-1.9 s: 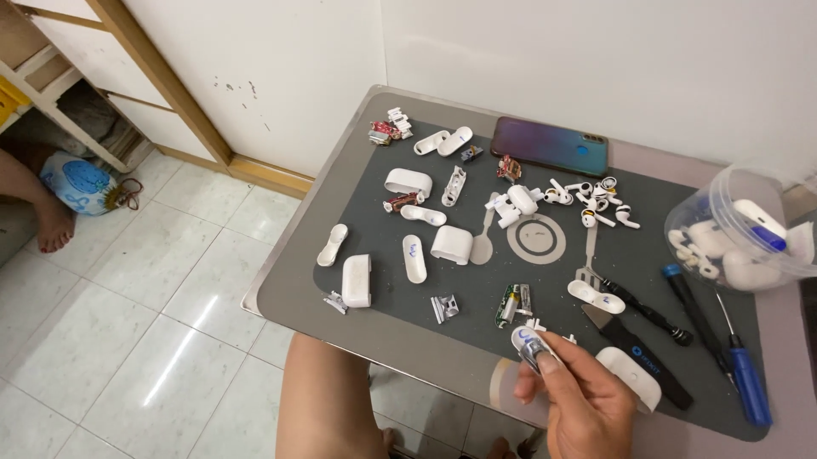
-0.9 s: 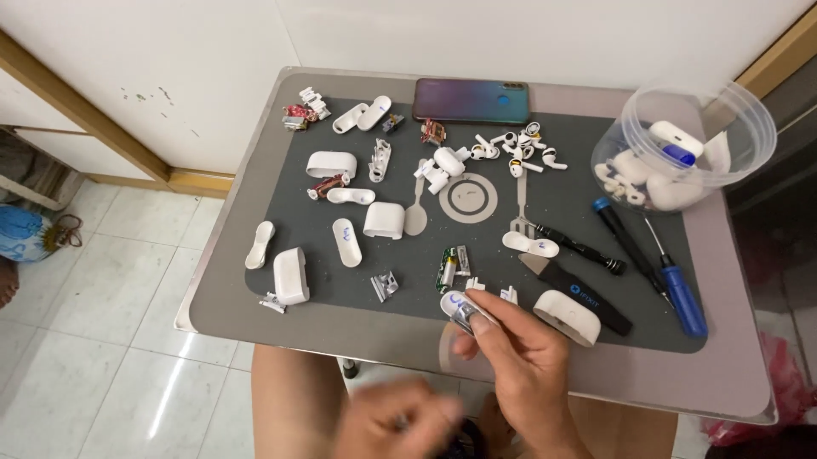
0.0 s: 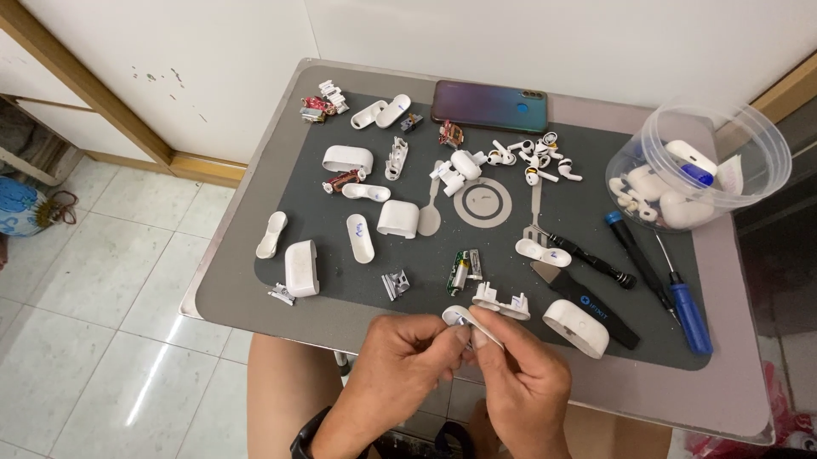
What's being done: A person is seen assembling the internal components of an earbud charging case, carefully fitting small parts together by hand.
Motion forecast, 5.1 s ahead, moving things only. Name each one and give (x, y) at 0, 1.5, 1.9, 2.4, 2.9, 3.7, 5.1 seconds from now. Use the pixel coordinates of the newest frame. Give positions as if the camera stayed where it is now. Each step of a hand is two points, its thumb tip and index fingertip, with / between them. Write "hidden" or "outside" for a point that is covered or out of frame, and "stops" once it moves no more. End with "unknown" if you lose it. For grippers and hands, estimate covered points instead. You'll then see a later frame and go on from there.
white earbud case lid marked with a blue 3: (465, 323) (469, 307) (487, 300) (499, 298) (503, 299) (512, 300) (477, 286)
small silver metal hinge: (462, 329) (460, 303) (464, 315) (432, 319) (343, 293) (353, 282) (349, 281)
left hand: (464, 330)/(448, 375) (467, 306)/(457, 356) (459, 317)/(456, 347) (431, 324)/(435, 330) (341, 304)/(336, 281) (348, 287)/(348, 270) (273, 292)/(259, 325)
right hand: (478, 337)/(477, 312) (488, 331)/(484, 292) (502, 323)/(496, 280) (522, 319)/(516, 275) (527, 321)/(516, 277) (536, 319)/(525, 275) (497, 304)/(479, 267)

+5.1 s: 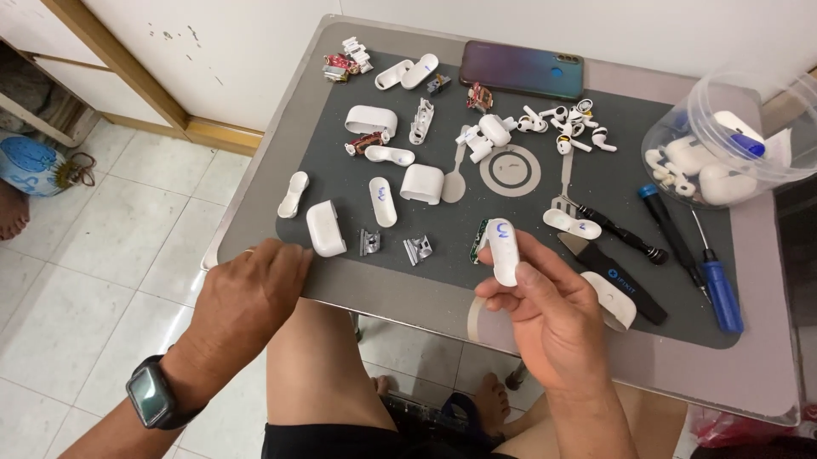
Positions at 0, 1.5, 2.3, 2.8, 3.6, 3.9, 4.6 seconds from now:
white earbud case lid marked with a blue 3: (503, 251) (501, 258) (499, 254) (502, 252) (577, 272) (580, 286) (529, 269)
small silver metal hinge: hidden (474, 271) (485, 245) (485, 250) (469, 272) (467, 282) (474, 277)
left hand: (293, 250)/(279, 282) (466, 287)/(463, 257) (473, 260)/(483, 264) (486, 263)/(494, 271) (444, 262)/(454, 256) (427, 281)/(440, 290) (467, 296)/(461, 307)
right hand: (524, 269)/(504, 232) (523, 276)/(504, 237) (517, 274)/(506, 230) (521, 272)/(508, 230) (584, 299)/(571, 252) (573, 313)/(573, 259) (540, 280)/(518, 247)

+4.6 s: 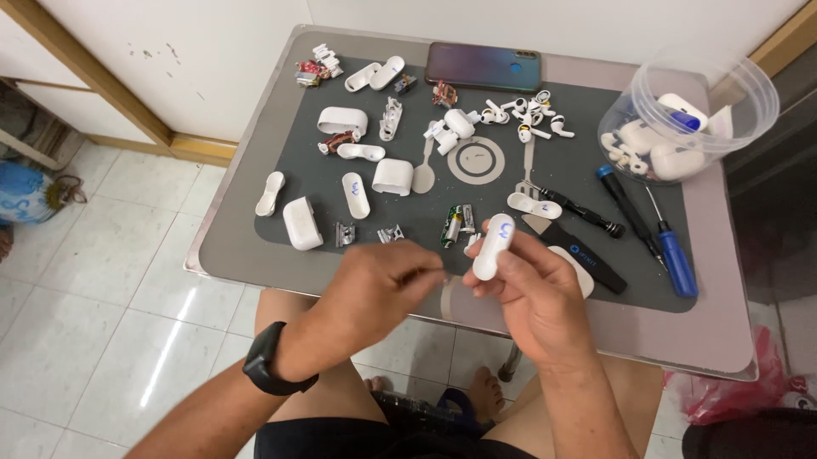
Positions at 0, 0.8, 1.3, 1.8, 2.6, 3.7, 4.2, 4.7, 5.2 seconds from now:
white earbud case lid marked with a blue 3: (493, 247) (514, 259) (515, 266) (507, 272) (503, 257) (490, 276) (490, 281) (495, 281) (488, 284)
small silver metal hinge: (445, 260) (452, 252) (463, 253) (463, 243) (460, 251) (482, 266) (482, 273) (486, 277) (477, 278)
left hand: (436, 275)/(431, 286) (440, 249)/(436, 233) (455, 267)/(457, 254) (458, 263)/(465, 249) (461, 269)/(459, 255) (475, 284)/(480, 275) (475, 290)/(480, 304) (481, 290)/(475, 309) (481, 287)/(461, 316)
right hand: (502, 256)/(483, 228) (467, 257)/(466, 250) (469, 260)/(467, 252) (464, 254)/(460, 245) (539, 209)/(474, 212) (512, 248)/(486, 249) (506, 257)/(480, 253) (512, 261)/(479, 266) (501, 278)/(480, 250)

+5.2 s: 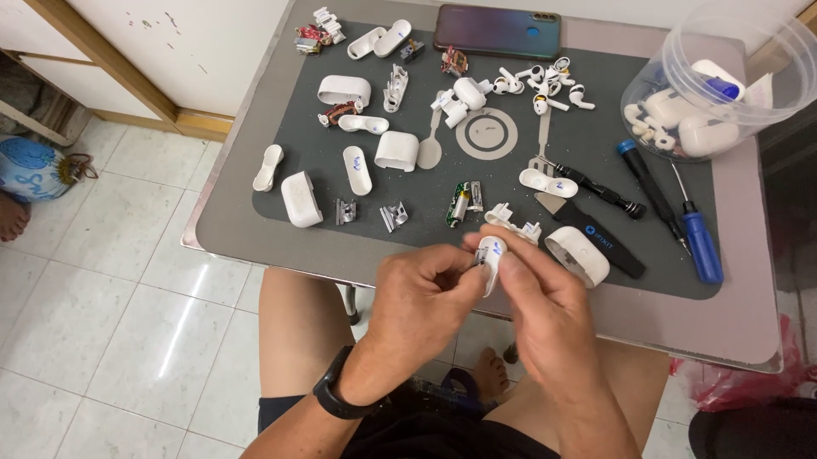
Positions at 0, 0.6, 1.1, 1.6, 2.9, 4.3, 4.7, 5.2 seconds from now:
white earbud case lid marked with a blue 3: (492, 264) (499, 272) (491, 273) (482, 277) (482, 277) (485, 273) (491, 273) (497, 268)
small silver metal hinge: (480, 258) (486, 269) (479, 270) (469, 272) (472, 271) (476, 266) (482, 267) (497, 270)
left hand: (484, 268)/(462, 297) (487, 280)/(458, 303) (483, 276)/(460, 307) (470, 281)/(447, 312) (466, 277)/(465, 302) (480, 277)/(481, 280) (487, 279)/(486, 280) (480, 264)/(494, 281)
right hand: (506, 258)/(484, 228) (496, 267)/(490, 241) (490, 271)/(481, 247) (477, 278)/(472, 252) (483, 272)/(481, 234) (484, 298)/(487, 236) (490, 295)/(491, 239) (502, 268)/(488, 229)

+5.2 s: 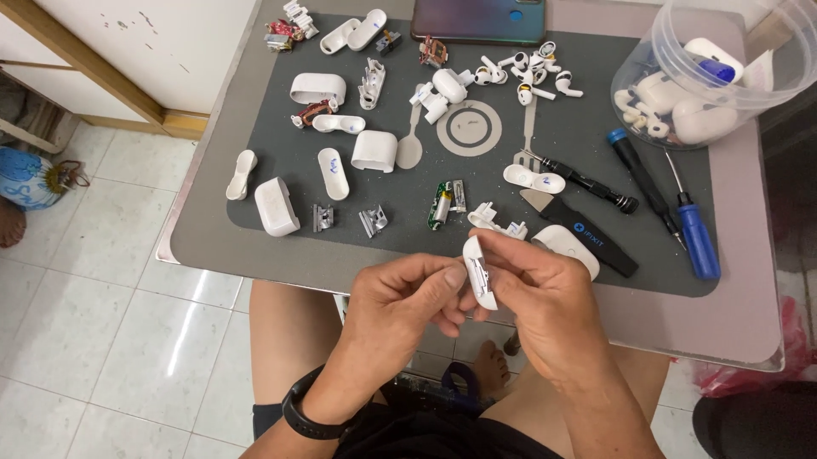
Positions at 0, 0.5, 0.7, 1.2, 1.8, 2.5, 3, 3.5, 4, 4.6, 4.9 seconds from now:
white earbud case lid marked with a blue 3: (480, 273) (463, 276) (461, 280) (462, 279) (457, 270) (457, 271) (461, 268) (466, 268) (466, 267) (468, 269) (471, 274)
small silver metal hinge: (480, 275) (449, 267) (449, 268) (451, 272) (448, 265) (451, 271) (456, 276) stops
left hand: (460, 271)/(476, 288) (453, 277)/(456, 270) (456, 279)/(453, 280) (457, 279)/(459, 291) (449, 265)/(458, 274) (452, 267)/(451, 285) (452, 268)/(452, 283) (453, 271)/(462, 268) (459, 266)/(460, 281) (457, 268)/(459, 291) (461, 274)/(454, 306)
right hand: (487, 272)/(471, 231) (474, 283)/(473, 242) (471, 293)/(475, 249) (464, 304)/(466, 258) (468, 288)/(466, 254) (472, 288)/(475, 256) (485, 283)/(484, 250) (489, 285)/(486, 250) (489, 289)/(485, 251) (492, 294)/(490, 252) (499, 299)/(500, 250)

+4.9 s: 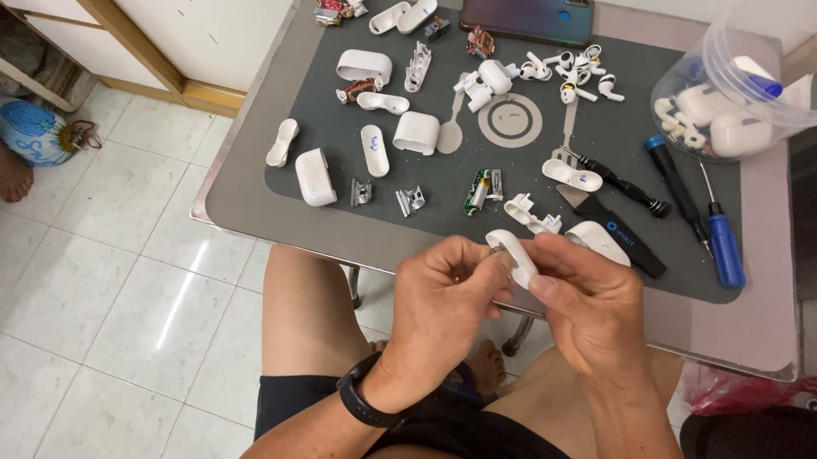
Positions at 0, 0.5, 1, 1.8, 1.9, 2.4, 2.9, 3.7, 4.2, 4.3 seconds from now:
white earbud case lid marked with a blue 3: (513, 258) (504, 257) (512, 255) (514, 252) (515, 252) (510, 251) (518, 252) (518, 286) (516, 254) (525, 258)
small silver metal hinge: (502, 256) (495, 254) (499, 253) (505, 253) (506, 251) (499, 251) (505, 262) (507, 289) (504, 249) (514, 255)
left hand: (506, 255)/(498, 285) (500, 254)/(487, 274) (510, 256)/(506, 277) (506, 258)/(514, 276) (505, 257)/(511, 280) (500, 258)/(507, 284) (503, 265)/(519, 261) (506, 302)/(513, 291) (503, 259)/(506, 268) (514, 263)/(517, 271)
right hand: (536, 285)/(542, 237) (529, 275)/(527, 246) (514, 269)/(528, 230) (521, 264)/(530, 240) (519, 268)/(530, 242) (513, 268)/(516, 233) (517, 264)/(527, 228) (509, 279)/(475, 267) (513, 288)/(519, 231) (513, 279)/(515, 247)

